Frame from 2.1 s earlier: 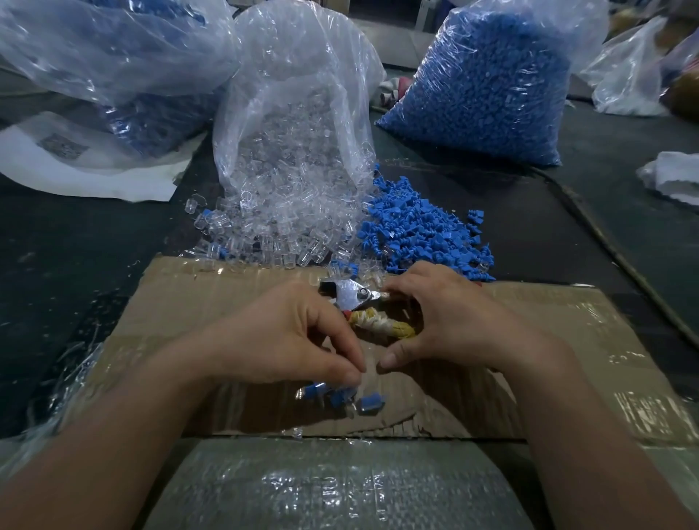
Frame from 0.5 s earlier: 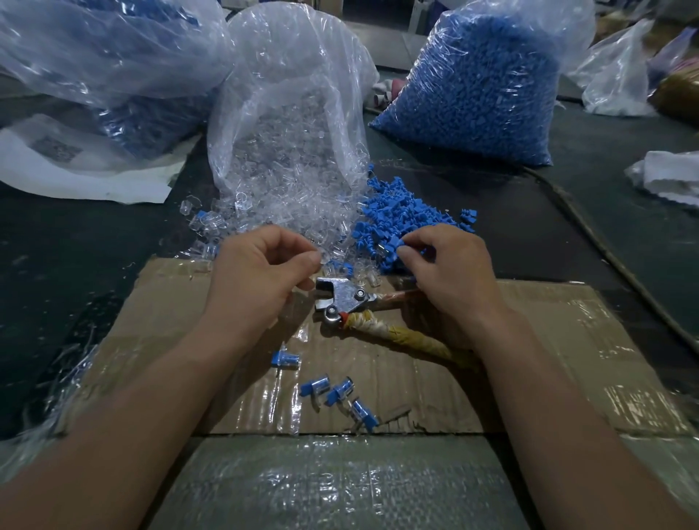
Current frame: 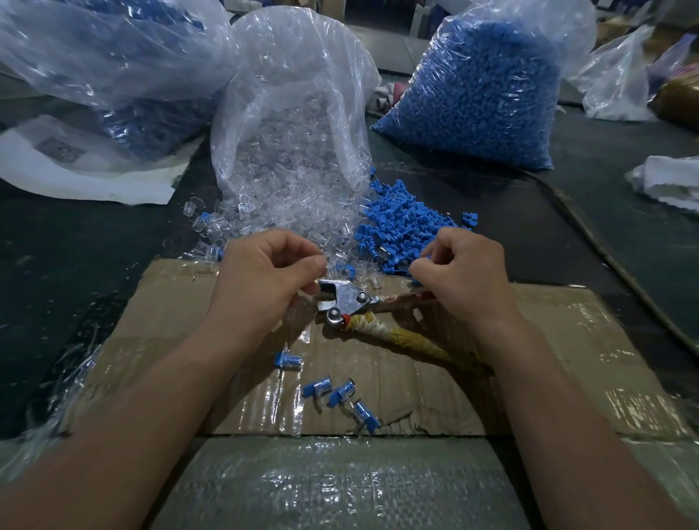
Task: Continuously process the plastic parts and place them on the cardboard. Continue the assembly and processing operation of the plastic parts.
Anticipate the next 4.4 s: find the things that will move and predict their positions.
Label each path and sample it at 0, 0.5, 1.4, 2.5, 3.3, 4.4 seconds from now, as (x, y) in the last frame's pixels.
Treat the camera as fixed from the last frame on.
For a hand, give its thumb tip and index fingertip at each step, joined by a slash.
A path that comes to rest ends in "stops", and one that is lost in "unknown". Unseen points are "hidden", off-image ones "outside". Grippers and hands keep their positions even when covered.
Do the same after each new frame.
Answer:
pliers with yellow-wrapped handle: (371, 319) (371, 319) (371, 319) (371, 319) (371, 319) (381, 253)
blue and clear plastic part: hidden hidden (348, 272) (349, 281) (346, 272) (315, 242)
left hand: (324, 261)/(324, 258) (332, 268)/(333, 261) (345, 278)/(346, 271) (350, 290)/(351, 279) (338, 278)/(342, 274) (308, 248)/(307, 241)
right hand: (415, 265)/(434, 271) (368, 265)/(372, 260) (337, 280)/(336, 253) (347, 288)/(344, 260) (349, 298)/(350, 253) (405, 289)/(398, 264)

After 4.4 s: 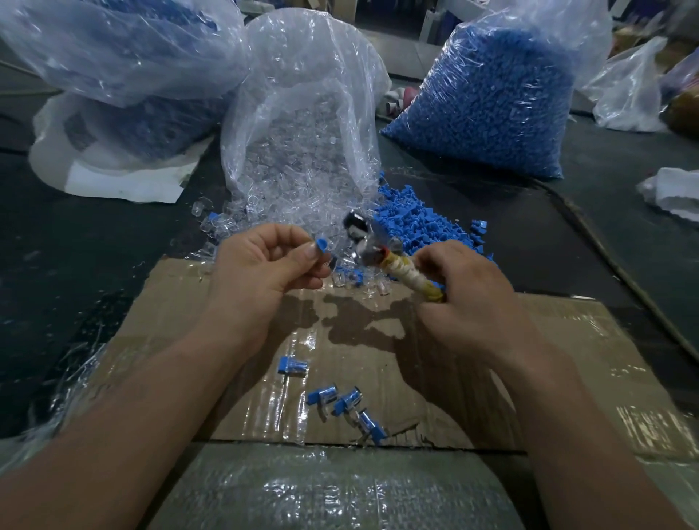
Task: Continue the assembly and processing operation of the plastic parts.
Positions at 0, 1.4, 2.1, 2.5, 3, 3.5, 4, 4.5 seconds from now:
pliers with yellow-wrapped handle: (391, 260) (376, 272) (390, 318) (377, 318) (381, 325) stops
blue and clear plastic part: (323, 246) (327, 244) (371, 323) (375, 409) (410, 395) stops
left hand: (317, 253)/(317, 246) (328, 253)/(324, 247) (362, 325)/(372, 303) (373, 392)/(394, 377) (288, 255)/(286, 232) (289, 255)/(292, 257) (297, 249)/(308, 247) (318, 261)/(322, 258)
right hand: (414, 296)/(407, 271) (384, 307)/(379, 285) (371, 366)/(384, 309) (373, 370)/(375, 288) (393, 279)/(399, 277) (368, 276)/(368, 265) (392, 266)/(388, 264) (447, 246)/(454, 223)

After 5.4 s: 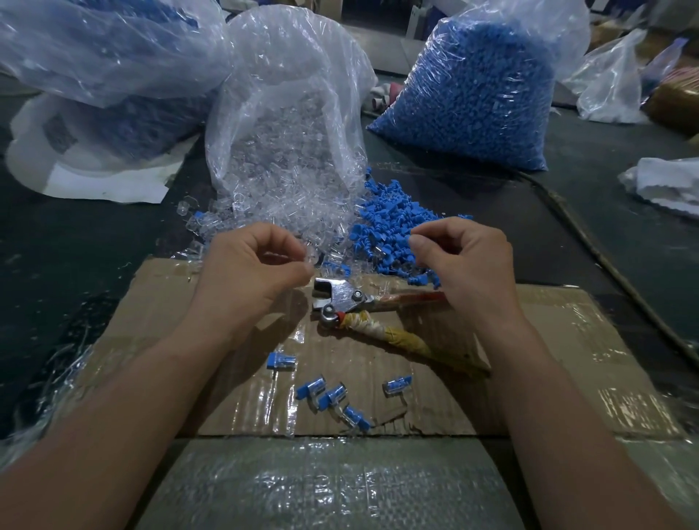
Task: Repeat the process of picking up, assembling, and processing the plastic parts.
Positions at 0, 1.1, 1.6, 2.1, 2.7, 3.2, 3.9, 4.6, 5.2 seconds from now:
pliers with yellow-wrapped handle: (369, 318) (369, 318) (369, 318) (369, 318) (365, 316) (367, 305) (366, 263) (364, 268) (363, 271)
blue and clear plastic part: hidden (339, 265) (343, 274) (342, 283) (330, 264) (316, 252) (316, 241) stops
left hand: (314, 269)/(307, 258) (335, 276)/(337, 264) (333, 282)/(343, 271) (337, 291)/(338, 280) (322, 274)/(323, 268) (308, 261)/(308, 252) (310, 249)/(309, 240) (312, 251)/(313, 247) (309, 254)/(312, 250)
right hand: (405, 235)/(408, 233) (333, 272)/(331, 234) (341, 280)/(338, 252) (338, 288)/(334, 262) (385, 358)/(377, 293) (396, 312)/(383, 297) (376, 294)/(381, 262) (375, 303)/(373, 279) (372, 301)/(369, 281)

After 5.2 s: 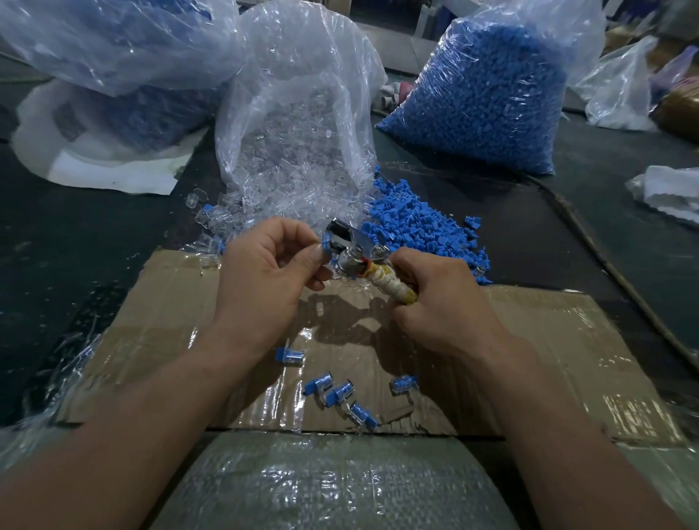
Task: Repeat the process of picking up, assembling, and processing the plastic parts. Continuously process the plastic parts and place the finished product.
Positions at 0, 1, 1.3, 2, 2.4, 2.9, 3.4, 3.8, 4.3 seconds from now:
pliers with yellow-wrapped handle: (376, 269) (382, 298) (381, 300) (387, 302) stops
blue and clear plastic part: (327, 243) (370, 335) (347, 387) (359, 389) stops
blue and clear plastic part: hidden hidden hidden hidden hidden hidden (366, 253) (353, 270) (356, 270)
left hand: (319, 250)/(324, 246) (365, 333)/(372, 314) (371, 374)/(378, 359) (298, 255)/(300, 237) (295, 249)/(296, 247) (314, 248)/(318, 246) (330, 258)/(339, 247) (344, 267)/(351, 265) (346, 267)/(345, 268)
right hand: (380, 300)/(378, 280) (368, 338)/(376, 278) (366, 341)/(372, 266) (429, 246)/(426, 245) (445, 244)/(441, 245) (426, 250)/(429, 241) (367, 258)/(369, 245) (353, 273)/(354, 266) (351, 286)/(346, 258)

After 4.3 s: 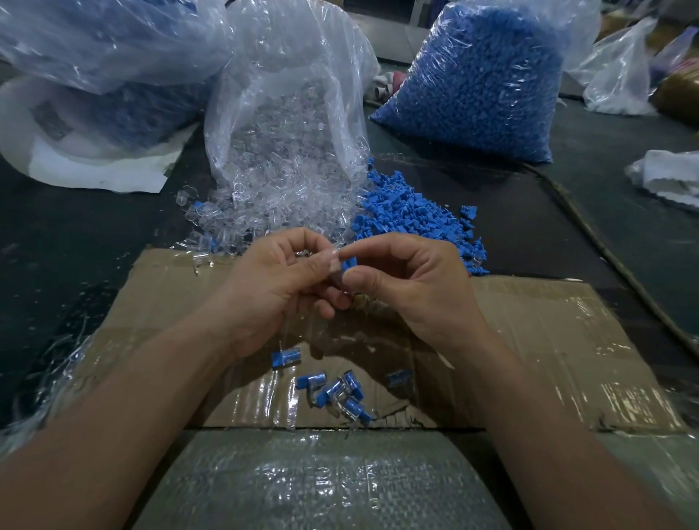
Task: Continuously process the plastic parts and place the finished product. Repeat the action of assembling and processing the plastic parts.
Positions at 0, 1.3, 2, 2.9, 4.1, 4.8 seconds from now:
pliers with yellow-wrapped handle: (358, 302) (358, 302) (358, 302) (371, 272) (367, 260) (367, 263)
blue and clear plastic part: (346, 263) (345, 266) (333, 259) (315, 241) (319, 236) (319, 237)
left hand: (337, 261)/(336, 262) (338, 284)/(348, 267) (328, 271)/(332, 263) (310, 251)/(310, 242) (314, 243)/(315, 238) (312, 244)/(318, 242)
right hand: (341, 280)/(336, 252) (347, 269)/(341, 243) (356, 277)/(362, 244) (396, 289)/(394, 272) (371, 291)/(378, 267) (374, 292)/(377, 280)

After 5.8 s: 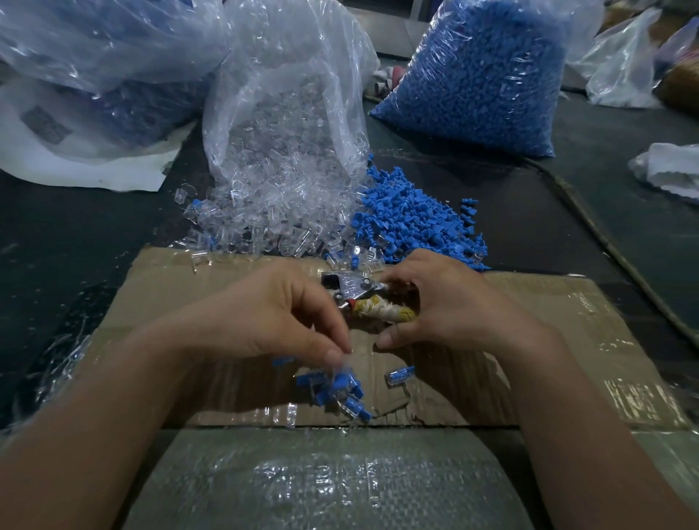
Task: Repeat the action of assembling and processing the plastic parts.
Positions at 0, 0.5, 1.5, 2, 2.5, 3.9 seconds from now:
blue and clear plastic part: hidden hidden hidden (271, 236) (320, 248) (333, 259)
left hand: (356, 369)/(360, 348) (278, 238)/(278, 194) (284, 252)/(281, 222) (277, 236)/(284, 221) (315, 256)/(332, 240) (330, 271)/(337, 257)
right hand: (363, 347)/(367, 281) (370, 346)/(367, 274) (363, 318)/(366, 273) (364, 315)/(368, 273) (435, 232)/(431, 231) (396, 234)/(383, 223)

